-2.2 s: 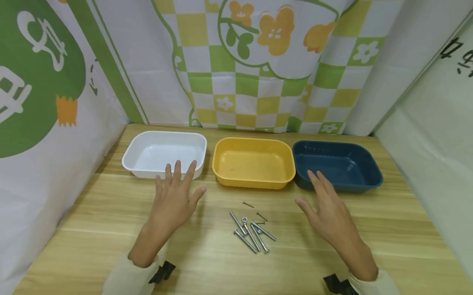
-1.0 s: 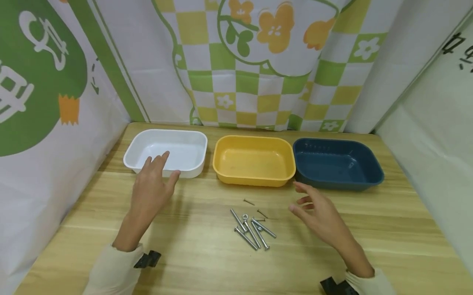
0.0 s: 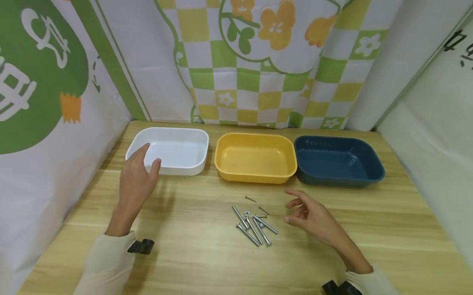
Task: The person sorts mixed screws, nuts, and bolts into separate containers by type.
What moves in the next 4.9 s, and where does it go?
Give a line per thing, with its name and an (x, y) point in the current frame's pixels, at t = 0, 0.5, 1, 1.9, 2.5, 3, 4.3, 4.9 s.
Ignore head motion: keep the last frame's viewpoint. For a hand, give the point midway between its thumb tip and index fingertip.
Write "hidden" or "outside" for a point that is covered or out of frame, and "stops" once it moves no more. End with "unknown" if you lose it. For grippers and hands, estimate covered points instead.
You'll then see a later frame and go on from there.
silver hex bolt: (266, 225) (266, 225) (266, 225) (266, 225) (266, 225) (266, 225) (264, 221) (263, 214)
left hand: (158, 152) (150, 155) (145, 154) (137, 153) (133, 151) stops
right hand: (287, 203) (285, 209) (286, 210) (278, 215) (274, 218) (271, 222) (270, 223) (270, 217)

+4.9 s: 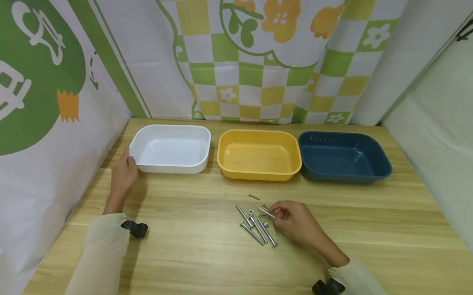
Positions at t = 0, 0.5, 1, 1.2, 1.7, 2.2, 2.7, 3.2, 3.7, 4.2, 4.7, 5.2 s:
silver hex bolt: (268, 213) (261, 205) (252, 192) (247, 187) (235, 176) (223, 168) (206, 162) (196, 156) (189, 156) (183, 157) (183, 165) (179, 164)
right hand: (275, 216) (269, 208) (260, 195) (254, 190) (242, 180) (229, 170) (215, 165) (205, 160) (197, 158) (191, 160) (191, 162) (194, 154)

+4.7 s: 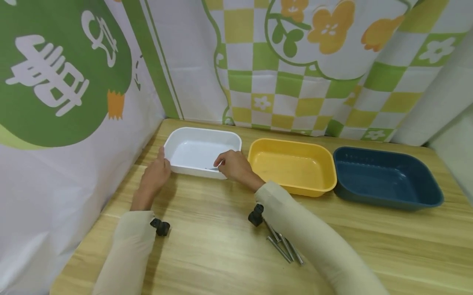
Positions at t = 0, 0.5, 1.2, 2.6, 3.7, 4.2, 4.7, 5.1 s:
right hand: (222, 167) (225, 159) (246, 160) (292, 184) (315, 205) (316, 217) (311, 231) (305, 235)

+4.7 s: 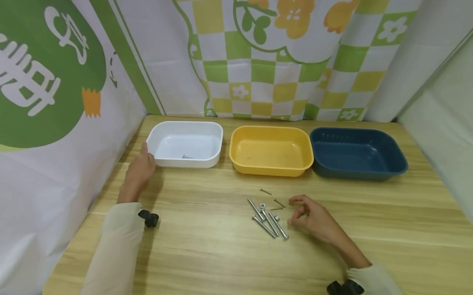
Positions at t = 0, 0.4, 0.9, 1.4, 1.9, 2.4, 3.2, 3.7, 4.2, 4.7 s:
silver hex bolt: (279, 226) (279, 226) (279, 226) (279, 226) (275, 219) (273, 216) (262, 198) (247, 180) (233, 170) (220, 160)
right hand: (291, 209) (286, 214) (280, 217) (278, 221) (279, 222) (280, 221) (268, 200) (253, 182) (239, 173) (227, 162)

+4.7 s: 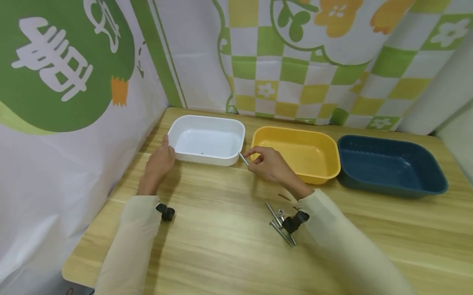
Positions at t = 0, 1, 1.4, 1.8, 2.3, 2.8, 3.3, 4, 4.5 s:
silver hex bolt: (245, 161) (223, 145) (221, 144) (219, 146) (220, 153) stops
right hand: (250, 163) (229, 148) (226, 146) (224, 147) (224, 148) (230, 143) (250, 149) (279, 172) (293, 195)

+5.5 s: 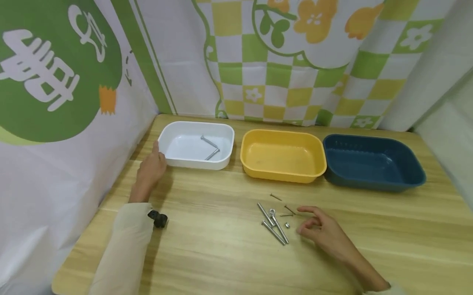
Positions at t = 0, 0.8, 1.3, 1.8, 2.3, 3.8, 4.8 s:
silver hex bolt: (280, 230) (280, 230) (280, 230) (278, 227) (279, 226) (265, 197) (236, 165)
right hand: (299, 217) (287, 222) (282, 224) (280, 227) (283, 226) (271, 201) (241, 169)

